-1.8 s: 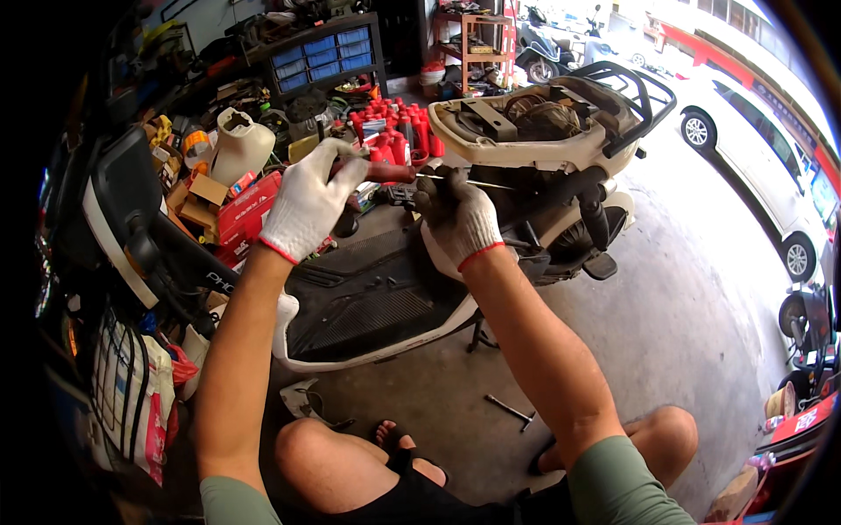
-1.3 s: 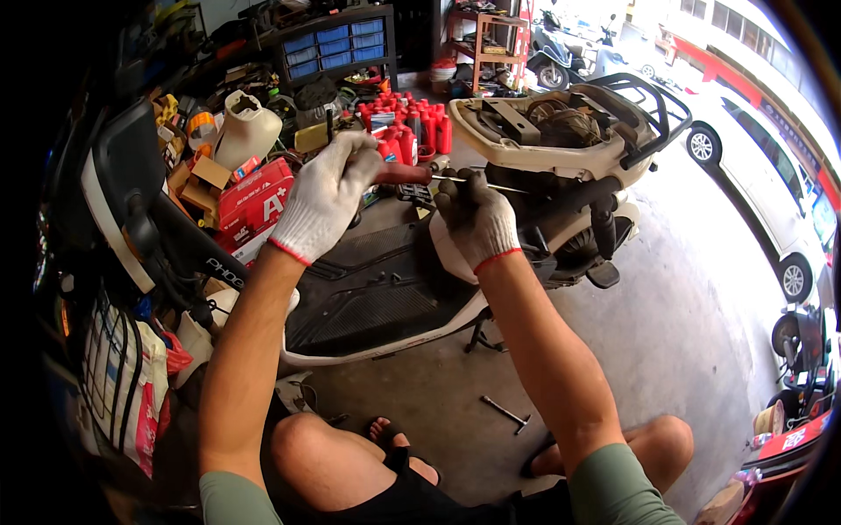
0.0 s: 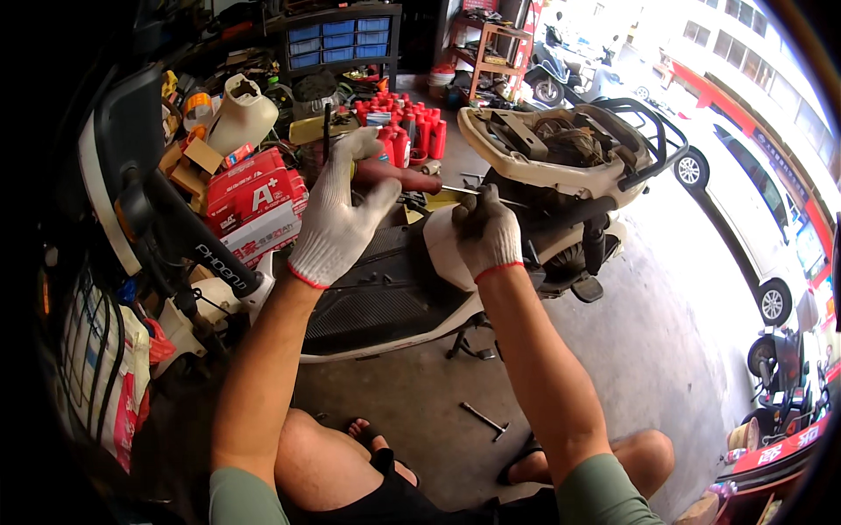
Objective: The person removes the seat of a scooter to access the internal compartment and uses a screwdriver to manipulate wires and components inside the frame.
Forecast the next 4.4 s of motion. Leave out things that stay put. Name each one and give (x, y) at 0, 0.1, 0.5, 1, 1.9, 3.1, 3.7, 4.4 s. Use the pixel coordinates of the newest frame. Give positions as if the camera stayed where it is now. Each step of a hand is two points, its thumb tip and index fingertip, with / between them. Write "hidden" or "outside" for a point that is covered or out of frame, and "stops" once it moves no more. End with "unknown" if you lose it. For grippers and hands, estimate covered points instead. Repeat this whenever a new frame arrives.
red-handled screwdriver: (435, 185) (433, 188) (429, 185) (427, 186) (425, 193) (418, 203) (339, 187) (414, 189)
left hand: (381, 182)/(370, 136) (385, 188)/(373, 134) (378, 181)/(369, 137) (378, 190)/(368, 150) (387, 170)/(379, 166) (370, 173)/(373, 203) (288, 176)/(301, 197) (361, 166)/(365, 186)
right hand: (490, 184)/(480, 191) (490, 186)/(479, 194) (489, 184)/(478, 191) (489, 185)/(477, 195) (534, 214)/(538, 217) (533, 199)/(536, 196) (460, 245)/(457, 235) (453, 193)/(447, 189)

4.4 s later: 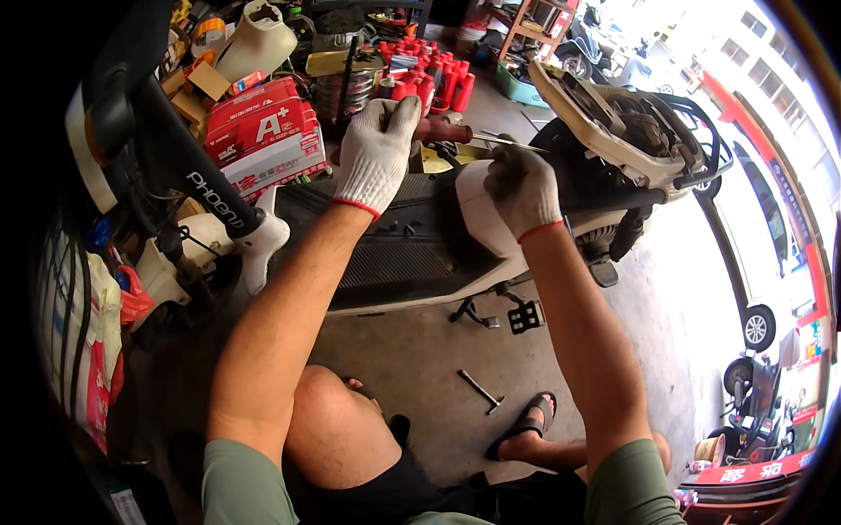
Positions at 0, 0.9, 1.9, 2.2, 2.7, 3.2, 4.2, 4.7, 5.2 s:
red-handled screwdriver: (467, 134) (473, 127) (499, 86) (496, 91) (494, 89) (492, 90) (483, 93) stops
left hand: (414, 95)/(412, 119) (427, 97)/(420, 117) (461, 46)/(452, 37) (463, 56)/(455, 44) (461, 58)/(450, 45) (456, 66)/(450, 50) (449, 68)/(438, 57) (443, 70)/(425, 62) (446, 68)/(426, 65)
right hand: (505, 148)/(498, 142) (515, 128)/(506, 128) (515, 97)/(510, 100) (512, 95)/(506, 97) (508, 95)/(501, 98) (507, 97)/(500, 101) (511, 102)/(505, 104) stops

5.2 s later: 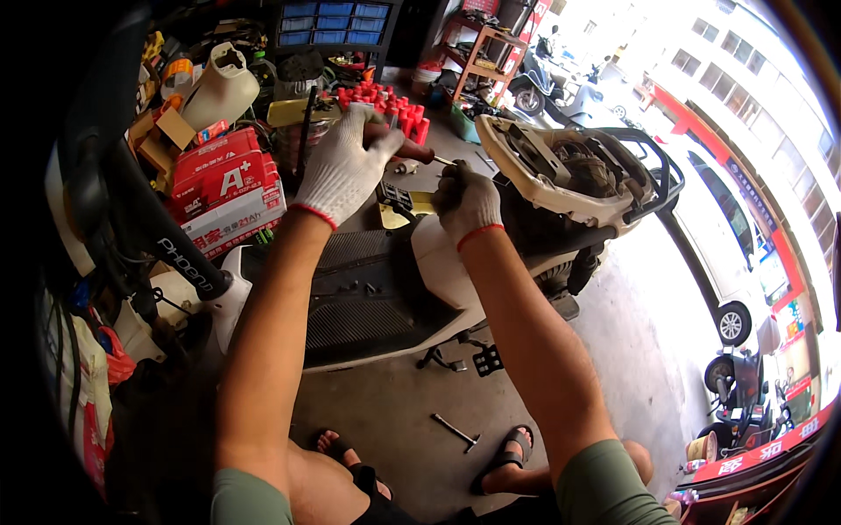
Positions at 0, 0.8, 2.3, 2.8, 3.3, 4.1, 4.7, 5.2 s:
red-handled screwdriver: (430, 156) (433, 150) (428, 155) (431, 158) (430, 151) (366, 130) (364, 130) (398, 146)
left hand: (394, 132)/(375, 128) (401, 128)/(393, 114) (385, 142)/(392, 114) (389, 132)/(382, 121) (363, 121)/(362, 102) (327, 91)/(328, 93) (320, 106)/(321, 105) (342, 102)/(339, 118)
right hand: (462, 160)/(455, 164) (470, 160)/(464, 161) (448, 165)/(445, 167) (412, 335)/(405, 329) (435, 362)/(428, 355) (449, 346)/(439, 337) (445, 340)/(435, 329) (444, 339)/(437, 330)

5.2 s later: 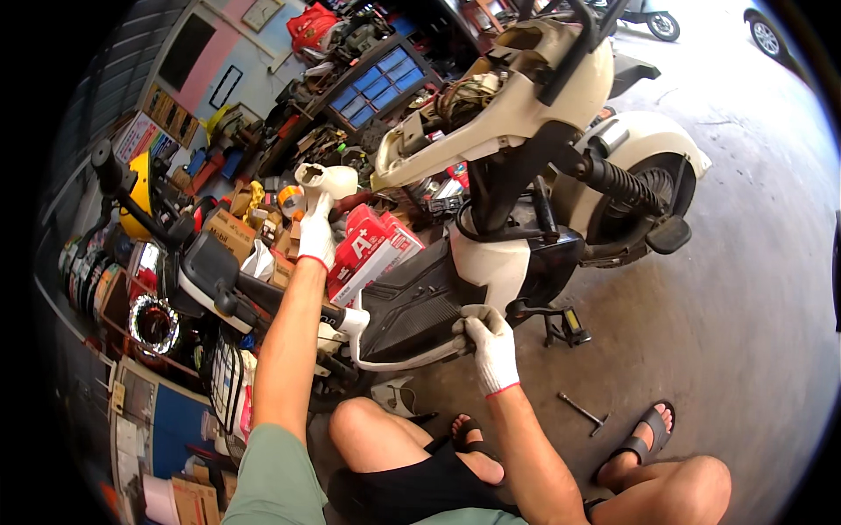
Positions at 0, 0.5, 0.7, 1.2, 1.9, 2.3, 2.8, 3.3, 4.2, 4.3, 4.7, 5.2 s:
red-handled screwdriver: (364, 196) (368, 306) (430, 333) (507, 391) (521, 426) (534, 434) stops
bundle of scooter wires: (469, 97) (469, 97) (469, 97) (469, 97) (469, 97) (469, 97) (469, 97) (469, 97) (469, 97) (466, 106) (482, 94) (489, 94)
left hand: (327, 193)/(337, 199) (339, 285)/(350, 294) (405, 310)/(410, 307) (479, 166)/(475, 158) (478, 160)/(478, 155) (440, 243)/(436, 240) (428, 286)/(428, 279) (455, 261)/(448, 234) (528, 165)/(530, 140) (524, 165)/(528, 137) (538, 170)/(539, 156) (536, 161)/(530, 151)
right hand: (469, 318)/(464, 311) (457, 322)/(449, 312) (478, 319)/(465, 321) (494, 366)/(496, 378) (509, 408)/(510, 415) (535, 417)/(539, 416) (555, 418)/(557, 421) (539, 364)/(539, 363) (472, 101)/(452, 74) (481, 111)/(457, 77) (487, 93)/(476, 68) (481, 83)/(483, 63)

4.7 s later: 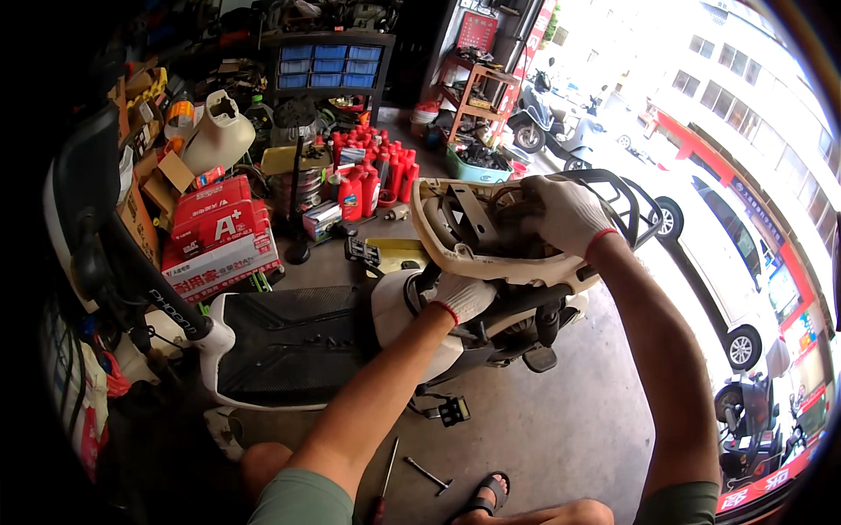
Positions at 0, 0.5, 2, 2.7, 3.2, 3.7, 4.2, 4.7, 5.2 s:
bundle of scooter wires: (520, 214) (521, 216) hidden hidden hidden hidden hidden hidden (543, 216)
left hand: (489, 281)/(491, 267) (495, 274)/(493, 263) (500, 263)/(503, 254) (497, 267)/(502, 264) (492, 252)/(499, 244) (479, 261)/(482, 256) (475, 268)/(480, 254) (500, 262)/(504, 249) (501, 258)/(493, 225)
right hand: (529, 221)/(530, 189) (527, 207)/(536, 189) (557, 203)/(551, 177) (548, 196)/(545, 183) (552, 202)/(535, 183) (549, 202)/(535, 188) (555, 199)/(545, 175) (557, 189)/(556, 176) (570, 179)/(561, 177)

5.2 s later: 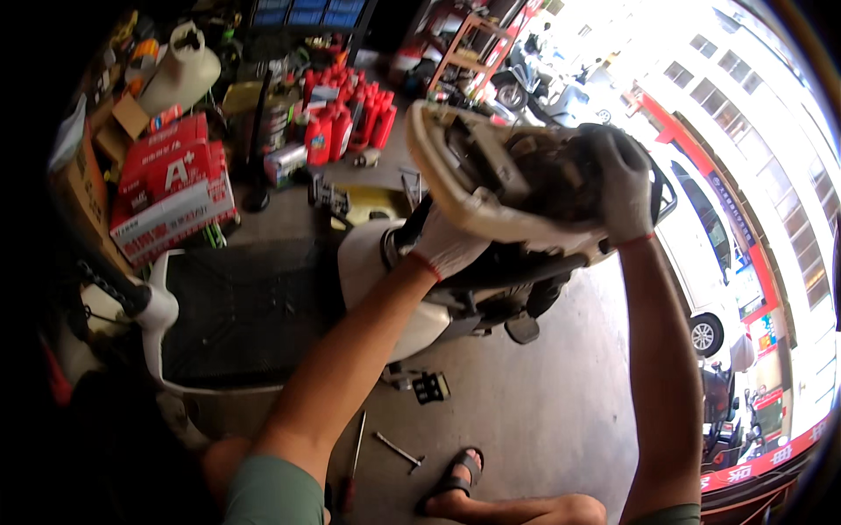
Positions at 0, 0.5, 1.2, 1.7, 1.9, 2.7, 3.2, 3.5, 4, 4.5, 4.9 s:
bundle of scooter wires: (559, 171) (545, 166) (540, 167) (537, 166) (541, 169) (530, 163) (538, 170) (552, 170) (549, 163) (545, 156) (545, 163)
left hand: (497, 214)/(490, 174) (472, 227)/(481, 202) (499, 229)/(507, 199) (487, 230)/(496, 210) (492, 234)/(500, 215) (497, 232)/(489, 220) (497, 224)/(495, 202) (490, 219)/(504, 199) (496, 213)/(499, 210) (493, 219)/(505, 202) (503, 227)/(507, 202)
right hand: (599, 133)/(584, 130) (601, 160)/(585, 141) (577, 169)/(558, 161) (566, 196)/(578, 167) (574, 164)/(574, 163) (557, 174)/(561, 175) (556, 224)/(567, 181) (567, 180)/(558, 172) (570, 183)/(558, 176) (561, 196)/(555, 190) (562, 154)/(554, 164)

